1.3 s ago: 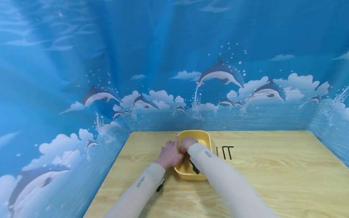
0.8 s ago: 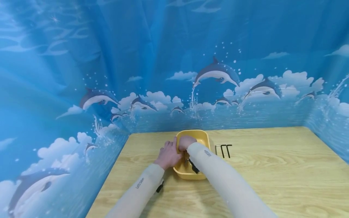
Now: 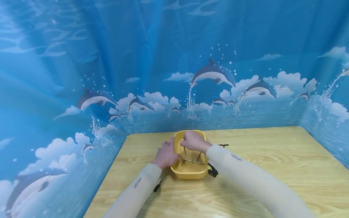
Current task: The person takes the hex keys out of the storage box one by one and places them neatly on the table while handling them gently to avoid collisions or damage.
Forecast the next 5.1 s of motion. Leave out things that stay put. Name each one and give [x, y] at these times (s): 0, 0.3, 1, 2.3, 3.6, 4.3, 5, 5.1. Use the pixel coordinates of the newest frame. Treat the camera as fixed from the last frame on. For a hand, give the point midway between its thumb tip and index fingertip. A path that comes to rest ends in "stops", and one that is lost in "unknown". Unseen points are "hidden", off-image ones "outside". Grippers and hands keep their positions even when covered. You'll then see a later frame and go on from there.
silver hex key: [185, 150] [193, 148] [225, 154] [235, 156] [229, 149] stops
right hand: [184, 144] [195, 144] [227, 149] [239, 162] [234, 155] [233, 155] [223, 147] [219, 146]

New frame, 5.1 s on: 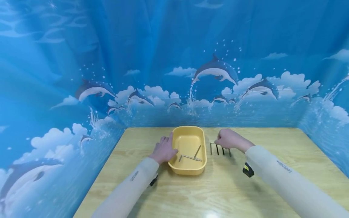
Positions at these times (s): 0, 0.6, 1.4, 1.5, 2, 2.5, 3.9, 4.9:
silver hex key: [188, 157] [188, 157] [188, 157] [188, 157] [181, 156] [183, 156] [201, 141] [237, 147]
right hand: [218, 144] [192, 147] [188, 153] [187, 154] [185, 155] [187, 153] [201, 143] [236, 151]

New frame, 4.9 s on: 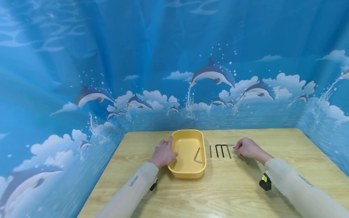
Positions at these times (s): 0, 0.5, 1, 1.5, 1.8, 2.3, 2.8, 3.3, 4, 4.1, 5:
right hand: [235, 153] [241, 156] [245, 160] [243, 158] [242, 156] [240, 155] [240, 154] [231, 149] [197, 149] [195, 149] [194, 149]

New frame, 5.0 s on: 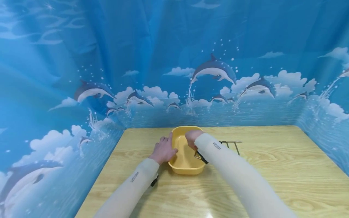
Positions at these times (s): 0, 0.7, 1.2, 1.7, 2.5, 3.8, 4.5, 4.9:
long silver hex key: [196, 154] [192, 154] [190, 155] [189, 154] [190, 151] [199, 144] [220, 144] [234, 144]
right hand: [195, 146] [191, 149] [188, 151] [191, 151] [194, 149] [199, 146] [223, 149] [235, 149]

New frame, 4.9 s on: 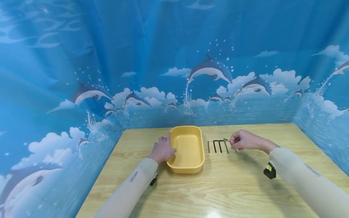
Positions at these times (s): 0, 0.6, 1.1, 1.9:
long silver hex key: [231, 143] [247, 149] [249, 151] hidden
right hand: [232, 148] [243, 148] [247, 152] unknown

